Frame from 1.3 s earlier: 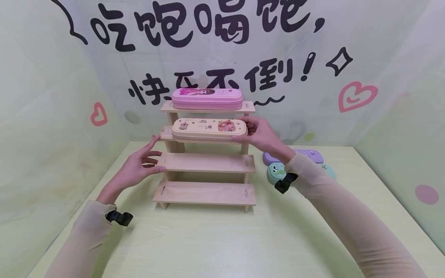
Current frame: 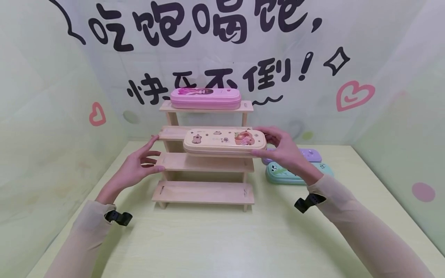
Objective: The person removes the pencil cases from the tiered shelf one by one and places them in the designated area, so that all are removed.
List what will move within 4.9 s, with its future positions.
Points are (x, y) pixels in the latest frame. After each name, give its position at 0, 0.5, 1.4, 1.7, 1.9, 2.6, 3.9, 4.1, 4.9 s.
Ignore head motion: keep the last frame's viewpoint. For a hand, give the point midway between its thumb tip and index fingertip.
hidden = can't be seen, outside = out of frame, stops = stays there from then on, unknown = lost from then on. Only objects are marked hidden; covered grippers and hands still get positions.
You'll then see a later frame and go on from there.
beige cartoon pencil case: (225, 141) (241, 147) (288, 160) (301, 163) (308, 167) (315, 186) (310, 192) stops
right hand: (253, 140) (271, 146) (320, 161) (333, 167) (341, 171) (346, 187) (339, 192) stops

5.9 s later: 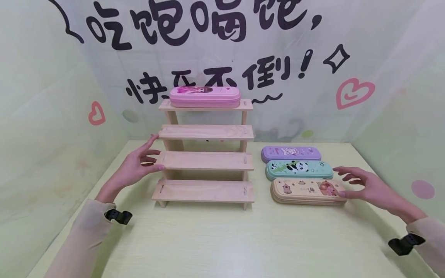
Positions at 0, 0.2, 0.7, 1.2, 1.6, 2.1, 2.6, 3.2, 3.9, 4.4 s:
right hand: (339, 181) (333, 176) (309, 167) (288, 151) (275, 139) (263, 121) (250, 104) (236, 93) (233, 93) (233, 95)

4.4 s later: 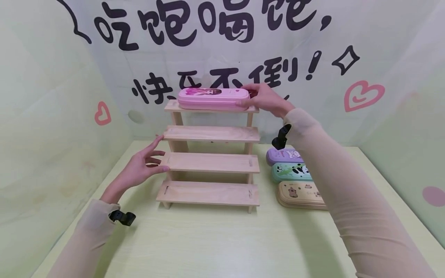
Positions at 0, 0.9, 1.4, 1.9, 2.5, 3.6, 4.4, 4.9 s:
pink pencil case with girl picture: (214, 98) (219, 99) (222, 104) (230, 111) (244, 127) (277, 164) (304, 188) (323, 203)
right hand: (239, 96) (245, 98) (251, 103) (261, 110) (275, 127) (309, 166) (338, 190) (358, 207)

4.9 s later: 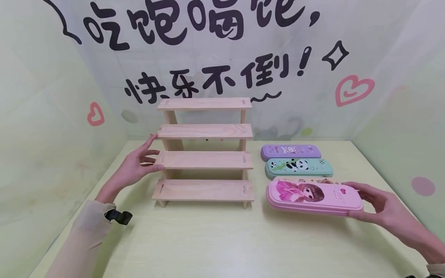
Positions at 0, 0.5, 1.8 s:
pink pencil case with girl picture: (314, 197) (324, 214) (323, 216)
right hand: (349, 199) (360, 213) (356, 216)

